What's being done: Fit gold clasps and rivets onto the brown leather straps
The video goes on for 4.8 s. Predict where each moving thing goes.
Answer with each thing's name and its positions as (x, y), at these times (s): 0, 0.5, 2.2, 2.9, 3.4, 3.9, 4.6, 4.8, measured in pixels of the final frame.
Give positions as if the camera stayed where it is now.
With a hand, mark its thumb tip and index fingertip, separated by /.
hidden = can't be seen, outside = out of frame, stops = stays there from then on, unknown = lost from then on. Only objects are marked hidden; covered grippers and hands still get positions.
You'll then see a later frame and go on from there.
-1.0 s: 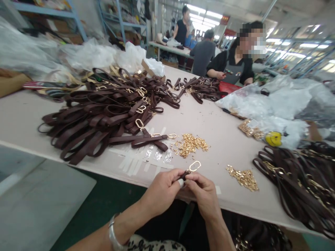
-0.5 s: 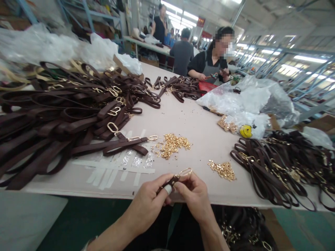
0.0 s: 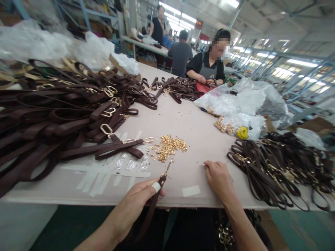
brown leather strap with gold clasp: (162, 181) (162, 180) (169, 193) hidden hidden hidden hidden hidden
brown leather strap with gold clasp: (120, 148) (120, 148) (120, 148) (133, 142) (137, 141) (146, 160) (155, 185) (158, 186)
left hand: (156, 186)/(163, 191) (168, 189)/(167, 183) unknown
right hand: (205, 167)/(202, 165) (186, 175)/(187, 173) (176, 196)/(170, 193) (249, 150)/(250, 145) (173, 162)/(170, 163) (176, 166)/(173, 168) (161, 187)/(161, 186) (161, 189)/(163, 189)

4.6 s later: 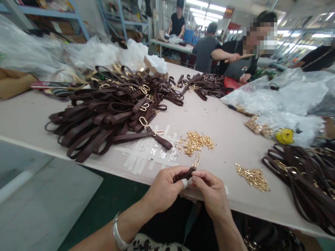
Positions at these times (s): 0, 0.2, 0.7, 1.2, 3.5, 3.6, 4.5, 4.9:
brown leather strap with gold clasp: (187, 174) (191, 175) (195, 176) (197, 174) hidden hidden hidden hidden
brown leather strap with gold clasp: (133, 136) (133, 136) (133, 136) (133, 136) (133, 136) (133, 136) (141, 142) (144, 140)
brown leather strap with gold clasp: (161, 141) (161, 141) (161, 141) (161, 141) (161, 141) (161, 141) (139, 150) (136, 161)
left hand: (189, 182)/(199, 173) (183, 184)/(198, 175) (191, 183)/(196, 170) (197, 182)/(198, 173) (150, 139)/(161, 133) (152, 138)/(162, 135) (142, 151)/(143, 149) (145, 142)/(147, 143)
right hand: (192, 177)/(191, 176) (193, 179)/(194, 180) (229, 166)/(228, 163) (236, 163)/(233, 162) unknown

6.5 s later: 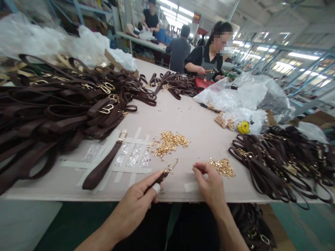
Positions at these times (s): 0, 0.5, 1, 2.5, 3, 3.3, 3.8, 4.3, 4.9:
brown leather strap with gold clasp: (161, 178) (158, 177) (158, 177) hidden (250, 187) hidden hidden hidden hidden
brown leather strap with gold clasp: (102, 167) (102, 167) (102, 167) (102, 167) (102, 167) (102, 167) (102, 156) (89, 179) (143, 186)
left hand: (160, 186)/(164, 171) (160, 187)/(165, 174) (165, 186)/(168, 177) unknown
right hand: (195, 170)/(195, 167) (211, 164)/(208, 161) (190, 171)/(192, 167) unknown

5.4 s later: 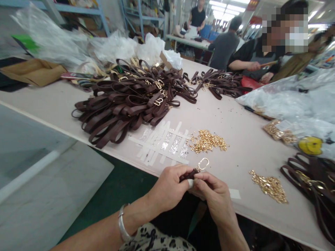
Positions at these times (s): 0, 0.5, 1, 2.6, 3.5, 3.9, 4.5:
brown leather strap with gold clasp: (189, 175) (197, 179) (194, 170) (203, 175) outside hidden hidden
brown leather strap with gold clasp: hidden hidden hidden hidden hidden (159, 113) (158, 146)
left hand: (191, 182)/(201, 178) (193, 183)/(203, 180) (195, 173)/(201, 170) unknown
right hand: (195, 180)/(194, 180) (200, 181)/(205, 184) (253, 173)/(249, 169) (211, 181)/(212, 169) outside (267, 170)/(265, 166) (194, 158)/(193, 151)

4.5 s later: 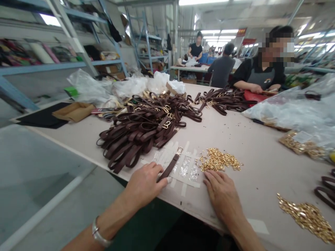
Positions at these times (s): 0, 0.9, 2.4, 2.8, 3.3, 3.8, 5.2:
brown leather strap with gold clasp: (169, 168) (200, 188) hidden hidden (214, 196) (216, 196) (217, 203)
left hand: (165, 176)/(164, 173) (203, 195)/(208, 192) (205, 151)/(201, 137) unknown
right hand: (207, 180)/(204, 173) (218, 205)/(216, 202) unknown

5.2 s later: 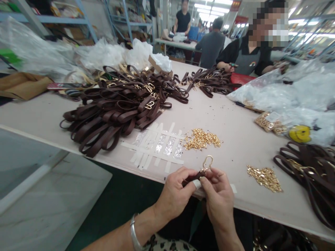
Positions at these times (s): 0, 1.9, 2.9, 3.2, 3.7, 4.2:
brown leather strap with gold clasp: hidden hidden (149, 133) (156, 127) (130, 85) (123, 70)
brown leather strap with gold clasp: hidden (152, 110) (162, 125) stops
left hand: (199, 183)/(205, 177) (152, 114)/(149, 110) (146, 140)/(151, 134) (158, 129)/(156, 126) (131, 92)/(131, 84) (121, 53)/(117, 52)
right hand: (203, 178)/(210, 171) (228, 164)/(225, 157) (195, 159)/(194, 156) (199, 159)/(198, 155) stops

